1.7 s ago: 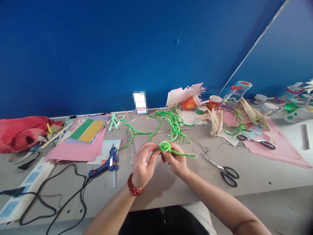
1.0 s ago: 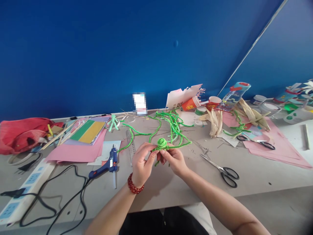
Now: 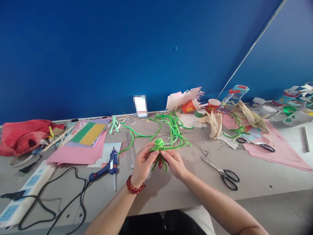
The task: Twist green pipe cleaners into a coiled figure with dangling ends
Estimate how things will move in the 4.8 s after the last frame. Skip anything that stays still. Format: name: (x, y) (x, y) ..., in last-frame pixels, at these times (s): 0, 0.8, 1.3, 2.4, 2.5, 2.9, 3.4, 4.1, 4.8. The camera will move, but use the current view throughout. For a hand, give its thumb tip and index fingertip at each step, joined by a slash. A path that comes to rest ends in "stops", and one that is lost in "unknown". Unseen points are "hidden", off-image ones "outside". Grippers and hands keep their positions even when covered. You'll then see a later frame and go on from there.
coiled green pipe cleaner figure: (159, 146) (155, 144) (154, 145) (159, 149) (159, 149) (183, 134) (205, 132) (216, 132) (201, 132)
left hand: (158, 151)/(159, 149) (156, 149)/(156, 147) (157, 150)/(157, 148) (161, 154)/(161, 153) (160, 154)/(160, 155) (157, 148)/(156, 146) (143, 129)/(145, 129) (169, 135)/(172, 135) (178, 129)/(176, 129)
right hand: (161, 151)/(159, 164) (159, 152)/(159, 164) (158, 152)/(157, 165) (159, 154)/(159, 150) (159, 155)/(158, 151) (181, 138)/(181, 139) (202, 136)/(201, 136) (212, 136)/(211, 135) (199, 135)/(200, 135)

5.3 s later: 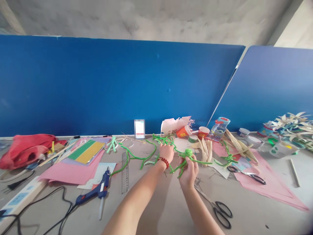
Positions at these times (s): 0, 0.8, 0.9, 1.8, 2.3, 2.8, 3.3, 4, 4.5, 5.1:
coiled green pipe cleaner figure: (188, 155) (168, 156) (166, 157) (159, 165) (161, 163) stops
left hand: (173, 150)/(174, 152) (159, 161)/(159, 160) (156, 164)/(156, 163) (156, 170)/(155, 165) (151, 171)/(153, 169) (149, 169)/(150, 171) (151, 170)/(152, 172) (150, 170)/(154, 165) (151, 171)/(154, 170) (150, 171)/(154, 170)
right hand: (187, 157)/(187, 157) (167, 157)/(169, 161) (166, 158)/(167, 161) (159, 168)/(161, 170) (160, 166)/(163, 168) stops

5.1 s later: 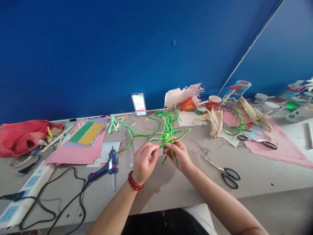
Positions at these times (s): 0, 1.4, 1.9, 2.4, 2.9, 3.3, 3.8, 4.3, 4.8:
right hand: (166, 144)/(169, 143) (165, 146)/(165, 145) (161, 151)/(161, 149) (162, 149)/(163, 150) (164, 148)/(165, 151) (162, 149)/(164, 149) (163, 148)/(166, 145) (162, 151)/(164, 148) (164, 148)/(166, 150)

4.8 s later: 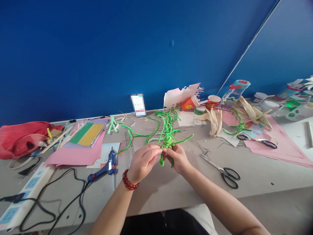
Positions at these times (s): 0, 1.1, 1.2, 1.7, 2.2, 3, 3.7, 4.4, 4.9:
left hand: (157, 153)/(165, 152) (160, 149)/(158, 151) (160, 148)/(158, 150) (157, 149)/(157, 151) (159, 149)/(162, 148) (158, 151)/(162, 149) (157, 149)/(161, 143) stops

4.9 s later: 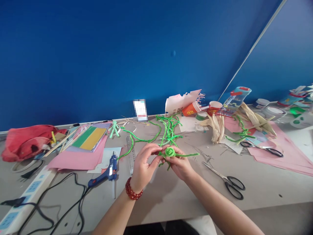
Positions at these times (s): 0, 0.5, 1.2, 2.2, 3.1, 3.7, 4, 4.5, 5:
left hand: (160, 154)/(163, 151) (158, 154)/(162, 154) (160, 157)/(165, 149) (160, 155)/(163, 157) (161, 157)/(159, 165) (160, 159)/(166, 154) (160, 155)/(161, 159) (161, 154)/(160, 154) (160, 155)/(161, 155)
right hand: (166, 157)/(165, 154) (166, 154)/(166, 151) (163, 157)/(163, 153) (164, 156)/(167, 154) (165, 157)/(166, 160) (165, 153)/(169, 159) (163, 157)/(165, 156) (162, 158)/(163, 157) (163, 158)/(165, 154)

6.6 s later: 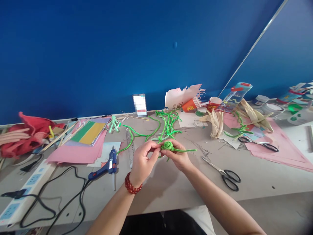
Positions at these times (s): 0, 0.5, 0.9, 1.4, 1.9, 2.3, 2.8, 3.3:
left hand: (159, 148)/(161, 150) (159, 147)/(161, 150) (159, 147)/(159, 152) (161, 148)/(160, 150) (158, 149)/(163, 151) (158, 147)/(162, 150) (159, 149)/(159, 153) (164, 153)/(159, 159)
right hand: (163, 152)/(163, 147) (163, 151)/(165, 148) (164, 151)/(166, 147) (164, 150)/(167, 149) (165, 148)/(167, 148) (164, 149)/(167, 149) (163, 151)/(165, 148) (163, 160)/(159, 152)

